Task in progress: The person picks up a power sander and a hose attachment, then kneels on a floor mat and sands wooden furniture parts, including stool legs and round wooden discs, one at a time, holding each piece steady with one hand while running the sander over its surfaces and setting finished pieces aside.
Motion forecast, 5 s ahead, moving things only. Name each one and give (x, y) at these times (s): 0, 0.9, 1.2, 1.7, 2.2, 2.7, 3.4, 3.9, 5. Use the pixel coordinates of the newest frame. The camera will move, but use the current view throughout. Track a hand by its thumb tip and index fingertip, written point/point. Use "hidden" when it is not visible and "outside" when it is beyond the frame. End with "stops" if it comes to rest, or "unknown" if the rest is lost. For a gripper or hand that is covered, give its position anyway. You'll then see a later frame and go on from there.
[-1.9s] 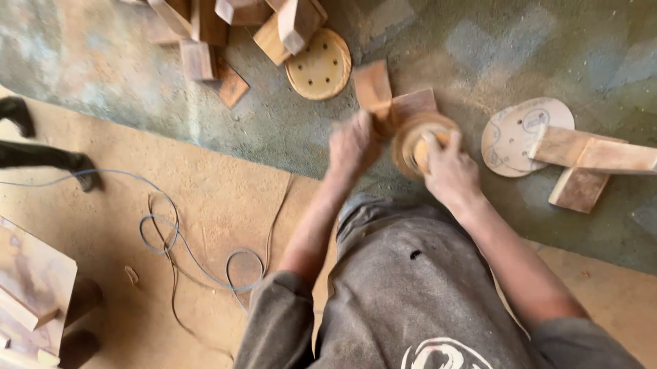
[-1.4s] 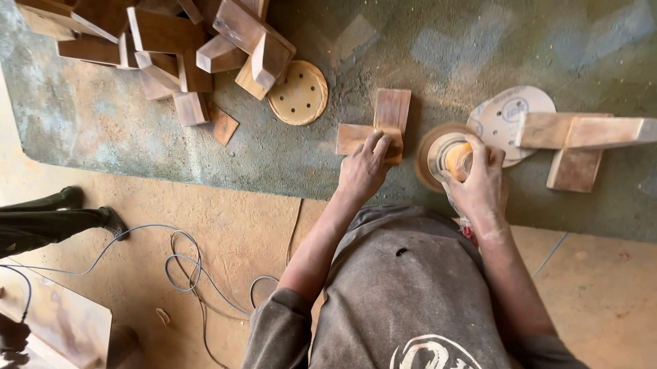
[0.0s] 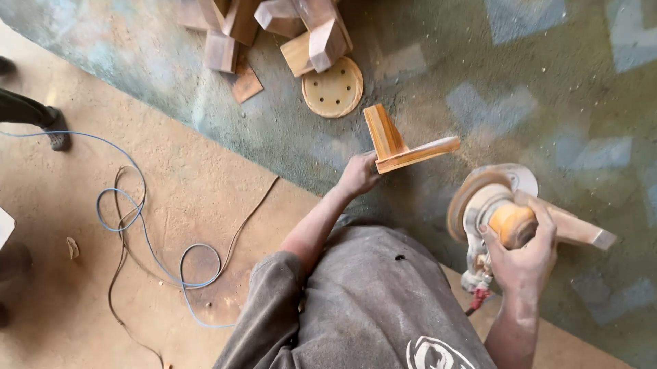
orange pneumatic orbital sander with hose: (497, 216) (443, 165) (389, 171) (436, 176) (479, 186) (391, 174) (541, 221) (489, 241) (424, 164)
L-shaped wooden furniture leg: (400, 150) (404, 147) (406, 144) (391, 154) (398, 161) (401, 150) (395, 157) (404, 110) (396, 127)
left hand: (386, 171)/(389, 153) (391, 173)/(399, 154) (394, 165)/(396, 147) (382, 173)/(388, 161) (378, 174)/(385, 162) (385, 177)/(387, 153) (374, 172)/(374, 154) (424, 116)/(430, 84) (391, 160)/(395, 138)
right hand: (478, 226)/(527, 202) (434, 190)/(464, 146) (395, 191)/(393, 161) (433, 199)/(446, 163) (462, 207)/(496, 166) (392, 195)/(389, 163) (518, 235)/(576, 214) (473, 248)/(521, 235) (422, 186)/(426, 146)

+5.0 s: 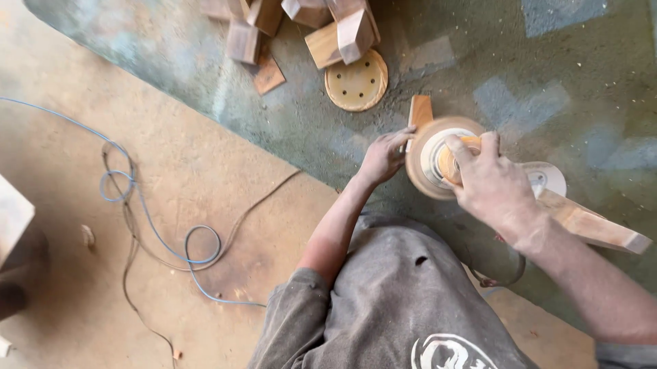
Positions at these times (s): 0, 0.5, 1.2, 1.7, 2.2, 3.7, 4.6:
orange pneumatic orbital sander with hose: (451, 159) (432, 147) (480, 185) (473, 176) (519, 194) (475, 183) (481, 185)
L-shaped wooden furniture leg: (419, 121) (426, 110) (439, 142) (440, 137) (441, 145) (438, 132) (438, 134)
left hand: (412, 155)/(418, 133) (423, 156)/(427, 138) (425, 160)/(439, 142) (431, 161)/(439, 141) (427, 163)/(436, 139) (447, 148)/(433, 152) (447, 143)/(432, 149)
right hand: (448, 182)/(454, 141) (436, 176)/(438, 128) (465, 207)/(506, 169) (458, 198)/(494, 157) (498, 210)/(548, 173) (461, 203)/(484, 172) (470, 201)/(490, 171)

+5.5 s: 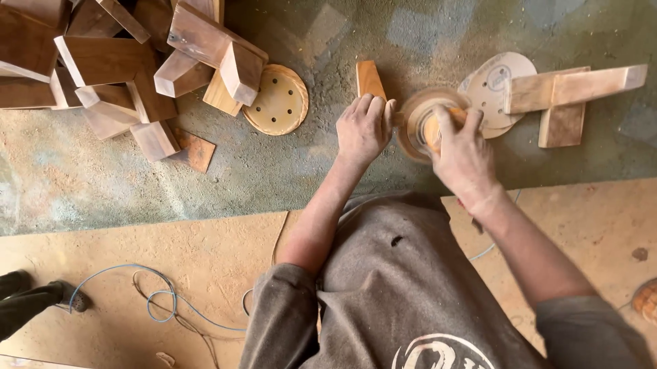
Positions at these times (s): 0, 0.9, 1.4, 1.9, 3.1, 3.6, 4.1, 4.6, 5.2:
orange pneumatic orbital sander with hose: (435, 125) (485, 146) (411, 138) (383, 107) (388, 111) (492, 89) (471, 128) (451, 94) (457, 89)
L-shaped wooden furniture leg: (375, 94) (362, 107) (345, 107) (348, 106) (350, 104) (375, 121) (402, 125) (397, 132) (395, 133)
left hand: (391, 101)/(380, 114) (324, 118)/(326, 123) (336, 141)/(325, 132) (342, 131)/(336, 126) (343, 132)/(339, 126) (408, 155)/(398, 142) (397, 127)/(398, 107) (390, 129)/(392, 121) (391, 125)/(387, 120)
right hand: (429, 149)/(443, 107) (471, 165)/(512, 127) (412, 168)/(425, 112) (384, 136)/(383, 85) (392, 143)/(390, 89) (484, 114)/(515, 62) (457, 147)/(487, 104) (443, 117)/(447, 77) (451, 115)/(454, 75)

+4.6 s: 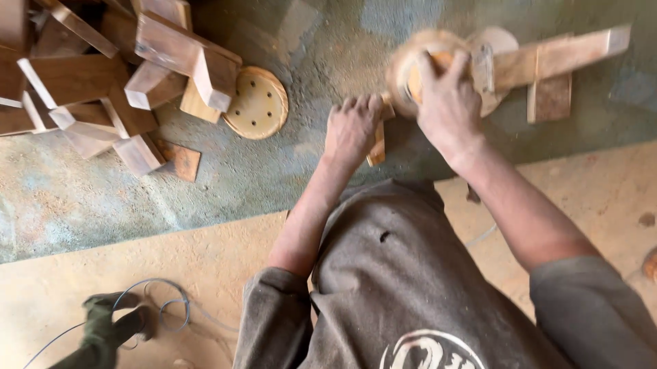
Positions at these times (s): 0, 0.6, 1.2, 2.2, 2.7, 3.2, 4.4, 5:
orange pneumatic orbital sander with hose: (430, 75) (436, 69) (431, 93) (489, 81) (389, 115) (439, 66) (451, 118) (377, 106)
L-shaped wooden furniture leg: (380, 120) (379, 121) (379, 123) (371, 111) (347, 127) (350, 119) (353, 100) (348, 117)
left hand: (373, 117)/(373, 109) (374, 113)/(369, 108) (378, 110)/(371, 104) (356, 116)/(350, 106) (322, 135)/(318, 131) (325, 136)/(319, 122) (367, 124)/(335, 74) (346, 92)/(319, 70)
right hand: (425, 100)/(425, 58) (433, 97)/(432, 56) (429, 116)/(432, 76) (476, 101)/(520, 48) (391, 144)/(401, 92) (439, 98)/(453, 38) (437, 138)/(456, 91) (370, 125)/(381, 73)

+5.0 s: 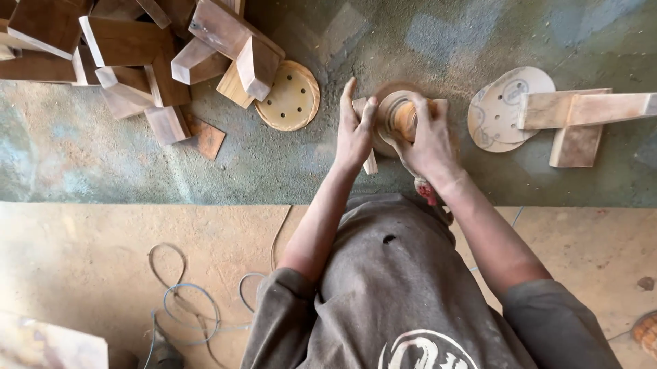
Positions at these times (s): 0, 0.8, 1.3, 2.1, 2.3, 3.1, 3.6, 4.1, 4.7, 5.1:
orange pneumatic orbital sander with hose: (403, 120) (401, 121) (401, 116) (409, 114) (411, 114) (437, 130) (403, 85) (401, 111) (498, 145) (442, 156)
L-shaped wooden furniture leg: (374, 125) (364, 133) (365, 132) (366, 132) (365, 131) (371, 118) (368, 128) (361, 130) (372, 142) (369, 156)
left hand: (377, 101)/(354, 75) (369, 94)/(339, 84) (371, 97)/(337, 82) (371, 97)/(338, 81) (370, 100)/(338, 83) (366, 102)/(339, 83) (370, 100)/(340, 88) (359, 101)/(333, 83) (348, 185)/(329, 152) (365, 187)/(343, 145)
right hand: (392, 137)/(414, 89) (398, 142)/(400, 98) (405, 133)/(404, 88) unknown

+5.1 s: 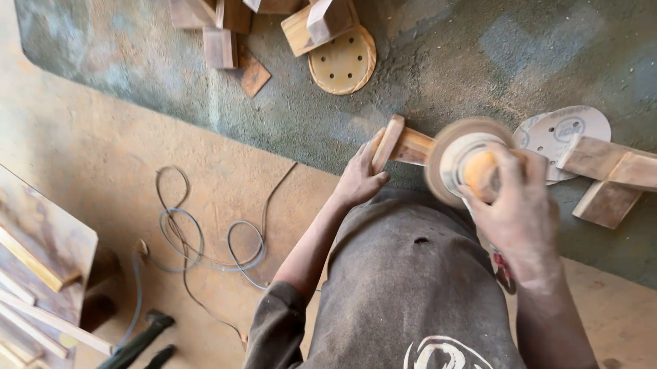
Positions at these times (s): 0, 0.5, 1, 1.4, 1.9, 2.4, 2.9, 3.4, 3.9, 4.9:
orange pneumatic orbital sander with hose: (475, 167) (442, 170) (446, 173) (454, 161) (448, 175) (453, 174) (469, 188) (468, 182) (466, 173) (511, 210)
left hand: (387, 174)/(380, 126) (400, 155)/(399, 131) (404, 157)/(403, 133) (403, 158)/(402, 131) (407, 158)/(405, 131) (405, 157)/(404, 131) (402, 162)/(404, 135) (401, 163)/(404, 136) (402, 163)/(406, 137) (388, 151)/(386, 126)
right hand: (462, 195)/(495, 147) (439, 196)/(447, 151) (431, 196)/(461, 157) (440, 186)/(471, 145) (438, 200)/(452, 157) (448, 202)/(468, 162) (460, 224)/(486, 181) (467, 216)/(483, 174) (467, 209)/(479, 165) (489, 233)/(535, 200)

